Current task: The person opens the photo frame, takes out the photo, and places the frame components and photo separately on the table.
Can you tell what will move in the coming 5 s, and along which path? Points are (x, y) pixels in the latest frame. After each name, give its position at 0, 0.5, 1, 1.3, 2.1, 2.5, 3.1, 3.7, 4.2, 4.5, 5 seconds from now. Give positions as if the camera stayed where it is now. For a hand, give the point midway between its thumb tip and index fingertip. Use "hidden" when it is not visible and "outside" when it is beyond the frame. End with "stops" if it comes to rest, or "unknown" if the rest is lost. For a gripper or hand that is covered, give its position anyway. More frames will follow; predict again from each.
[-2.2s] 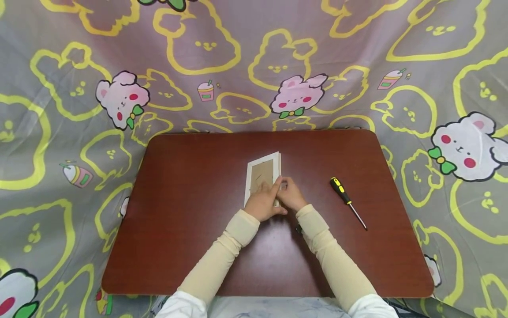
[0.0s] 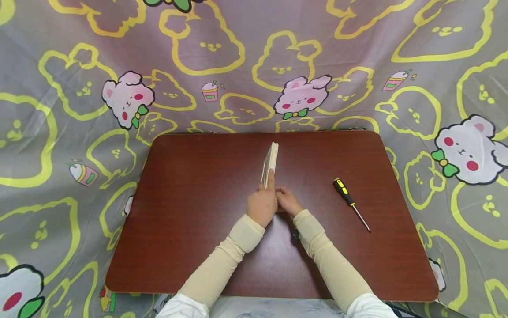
cream wooden photo frame: (270, 169) (279, 168) (280, 173) (280, 174) (282, 176) (284, 180) (284, 187) (285, 193) stops
white photo with deer drawing: hidden hidden hidden (279, 176) (281, 177) (283, 180) (283, 187) (284, 193) stops
left hand: (271, 182) (278, 185) (274, 182) (269, 179) (265, 180) (266, 185) (265, 193) (266, 198) stops
right hand: (271, 193) (274, 191) (282, 190) (289, 187) (300, 187) (304, 188) (304, 191) (304, 195) (303, 198) stops

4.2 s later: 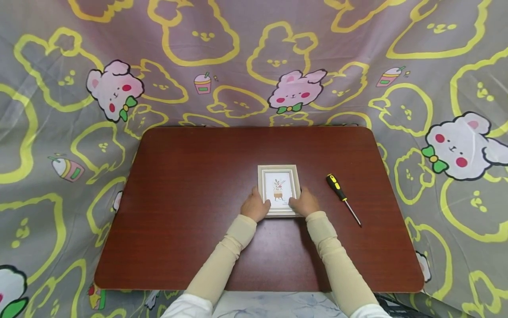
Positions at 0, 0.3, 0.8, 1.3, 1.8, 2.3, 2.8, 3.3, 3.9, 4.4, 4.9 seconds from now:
cream wooden photo frame: (279, 190) (280, 191) (280, 191) (275, 185) (259, 167) (243, 154) (238, 148) stops
left hand: (261, 195) (262, 196) (263, 197) (256, 188) (241, 174) (227, 160) (223, 155) (222, 155) (214, 161) (253, 192) (268, 196)
right hand: (297, 194) (297, 196) (298, 196) (292, 184) (275, 170) (259, 157) (252, 151) (250, 152) (266, 151) (295, 191) (293, 197)

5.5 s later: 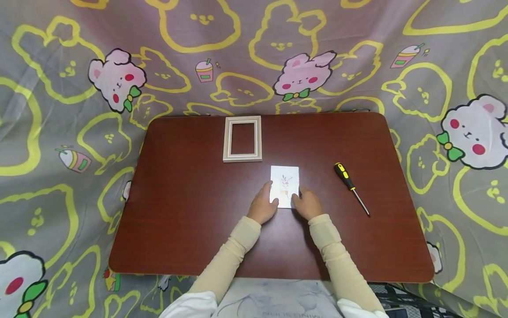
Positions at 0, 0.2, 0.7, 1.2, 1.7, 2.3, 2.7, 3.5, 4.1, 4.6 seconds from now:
white photo with deer drawing: (284, 186) (285, 186) (284, 186) (284, 186) (284, 186) (284, 186) (284, 186) (284, 185) (283, 181) (288, 161)
clear glass pane: (284, 186) (284, 185) (281, 183) (263, 183) (243, 190) stops
left hand: (274, 189) (274, 190) (271, 191) (254, 194) (236, 201) (235, 202) (235, 202) (274, 196) (275, 192) (279, 172)
right hand: (298, 191) (298, 191) (291, 190) (272, 195) (255, 201) (252, 203) (254, 201) (296, 201) (294, 196) (297, 176)

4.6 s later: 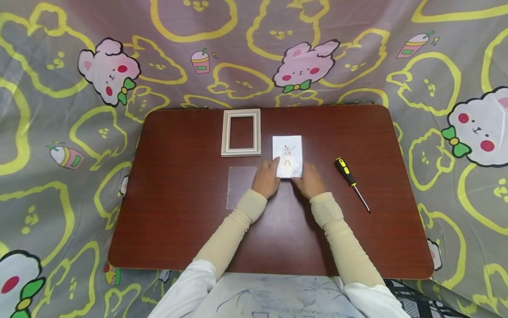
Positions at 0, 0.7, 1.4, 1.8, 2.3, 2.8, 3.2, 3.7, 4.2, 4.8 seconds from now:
white photo with deer drawing: (287, 156) (287, 132) (288, 133) (288, 133) (288, 129) (293, 138) (292, 148) (288, 169) (287, 186) (286, 191)
left hand: (278, 168) (280, 140) (278, 135) (276, 134) (275, 133) (277, 142) (276, 153) (273, 174) (271, 194) (271, 199)
right hand: (297, 172) (297, 146) (295, 145) (296, 144) (302, 142) (303, 147) (305, 157) (303, 175) (300, 190) (300, 195)

